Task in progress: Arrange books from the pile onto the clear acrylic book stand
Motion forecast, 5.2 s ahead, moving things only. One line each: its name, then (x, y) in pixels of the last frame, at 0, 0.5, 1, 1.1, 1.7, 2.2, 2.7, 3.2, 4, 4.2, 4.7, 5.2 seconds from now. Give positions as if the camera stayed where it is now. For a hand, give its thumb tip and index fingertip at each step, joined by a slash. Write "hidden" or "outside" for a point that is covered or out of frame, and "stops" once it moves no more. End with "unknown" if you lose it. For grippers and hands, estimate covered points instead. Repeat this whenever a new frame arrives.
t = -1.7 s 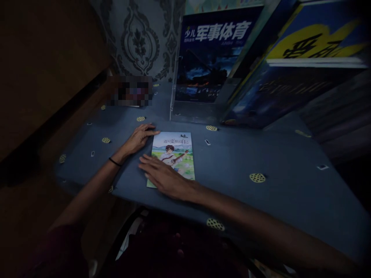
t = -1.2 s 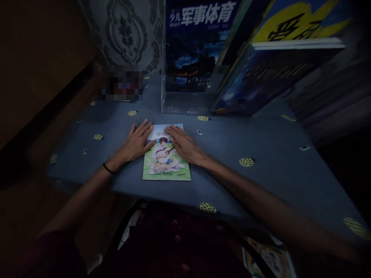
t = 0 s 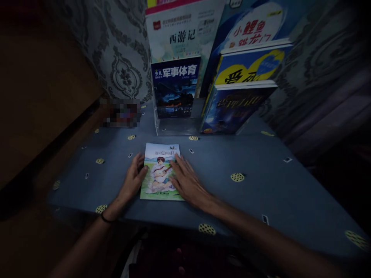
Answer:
paperback with boy playing guitar on green and blue cover: (162, 171) (168, 165) (163, 164) (158, 165) (156, 168) (156, 165) (156, 164) (157, 166) (145, 164) stops
left hand: (148, 166)/(143, 153) (153, 153)/(153, 154) (148, 149)/(151, 153) (145, 150)/(147, 152) (172, 176)/(164, 164) (170, 173)/(166, 170) (165, 169)/(165, 174) (164, 168)/(164, 173) (161, 177)/(159, 168) (169, 172)/(167, 166) (166, 166)/(164, 169) (165, 167)/(164, 171)
right hand: (170, 178)/(167, 161) (179, 159)/(175, 149) (176, 158)/(172, 157) (171, 160)/(169, 160) (173, 159)/(169, 159) (175, 160)/(170, 156) (177, 159)/(173, 151) (177, 159)/(173, 150) (178, 156)/(172, 151) (179, 157)/(173, 151) stops

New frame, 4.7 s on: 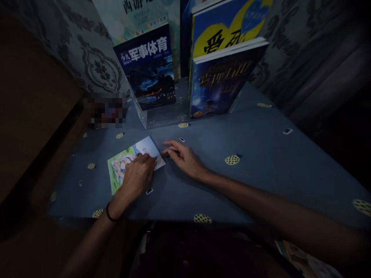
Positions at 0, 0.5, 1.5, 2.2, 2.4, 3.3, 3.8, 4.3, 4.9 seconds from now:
paperback with boy playing guitar on green and blue cover: (134, 164) (134, 163) (131, 161) (125, 159) (125, 161) (130, 161) (131, 163) (132, 169) (132, 153)
left hand: (154, 162)/(154, 165) (154, 163)/(154, 166) (124, 195)/(119, 172) (123, 184)/(125, 188) (119, 181)/(122, 186) (120, 154)/(122, 147) (126, 149)/(126, 145) (112, 140)/(120, 143) (97, 141)/(114, 140)
right hand: (168, 151)/(160, 145) (167, 151)/(159, 146) (159, 154)/(156, 158) (151, 147)/(144, 148) (146, 156)/(135, 154) (133, 187)/(122, 183) (145, 153)/(145, 141) (139, 153)/(146, 136) (148, 158)/(145, 161)

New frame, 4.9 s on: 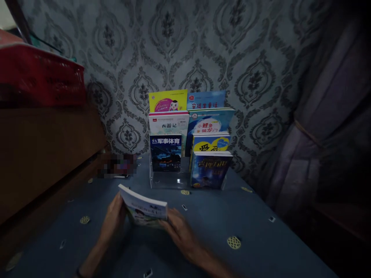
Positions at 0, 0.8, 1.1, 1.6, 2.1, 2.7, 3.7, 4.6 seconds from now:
paperback with boy playing guitar on green and blue cover: (145, 210) (147, 201) (150, 200) (161, 162) (166, 146) (167, 153) stops
left hand: (123, 191)/(131, 193) (137, 209)/(135, 204) (142, 208)/(134, 207) (148, 166)/(146, 167) (151, 149)/(151, 152) (153, 154)/(153, 156) (153, 152)/(152, 152) (153, 152)/(154, 153)
right hand: (159, 219)/(154, 222) (167, 209)/(162, 196) (168, 209)/(163, 198) (176, 170)/(173, 165) (180, 151)/(178, 149) (181, 157)/(178, 156) (180, 161)/(177, 158) (180, 162)/(178, 157)

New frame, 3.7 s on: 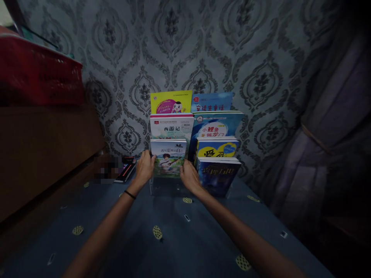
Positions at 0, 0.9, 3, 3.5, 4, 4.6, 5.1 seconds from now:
black book with red trim and colorful pictures: (126, 171) (126, 171) (122, 170) (122, 171) (118, 186) (131, 237) (132, 235)
left hand: (153, 156)/(152, 157) (153, 157)/(154, 158) (126, 179)/(124, 178) (123, 179)/(124, 181) (106, 205)/(113, 198) outside (121, 254)/(123, 244)

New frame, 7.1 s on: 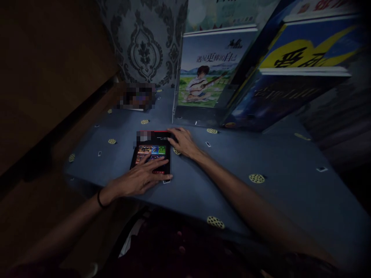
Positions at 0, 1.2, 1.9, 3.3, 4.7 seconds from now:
black book with red trim and colorful pictures: (152, 155) (151, 159) (151, 159) (157, 169) (150, 152)
left hand: (156, 180)/(172, 177) (141, 180)/(147, 182) (143, 163)/(136, 150) (159, 200)/(149, 172) (161, 164)/(166, 155)
right hand: (168, 138)/(166, 130) (151, 150)/(143, 144) (158, 146)/(154, 139) (183, 163)/(180, 153) (192, 156)/(179, 150)

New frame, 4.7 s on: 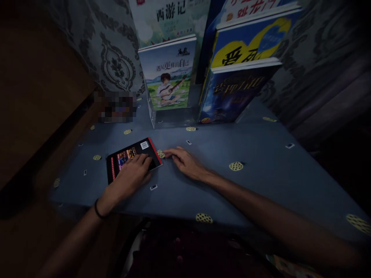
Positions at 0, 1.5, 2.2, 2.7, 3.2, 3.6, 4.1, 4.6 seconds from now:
black book with red trim and colorful pictures: (133, 161) (133, 161) (125, 167) stops
left hand: (146, 171)/(150, 161) (153, 167)/(151, 166) (127, 195)/(122, 170) (133, 189)/(132, 177) (121, 183)/(129, 182) (120, 184)/(129, 182) (120, 186)/(132, 184) (115, 158)/(115, 152)
right hand: (173, 157)/(160, 154) (171, 163)/(155, 162) (160, 150)/(151, 148) (152, 144)/(146, 142) (153, 146)/(144, 144) (148, 163)/(136, 162) (143, 184)/(130, 184) (142, 189)/(129, 188)

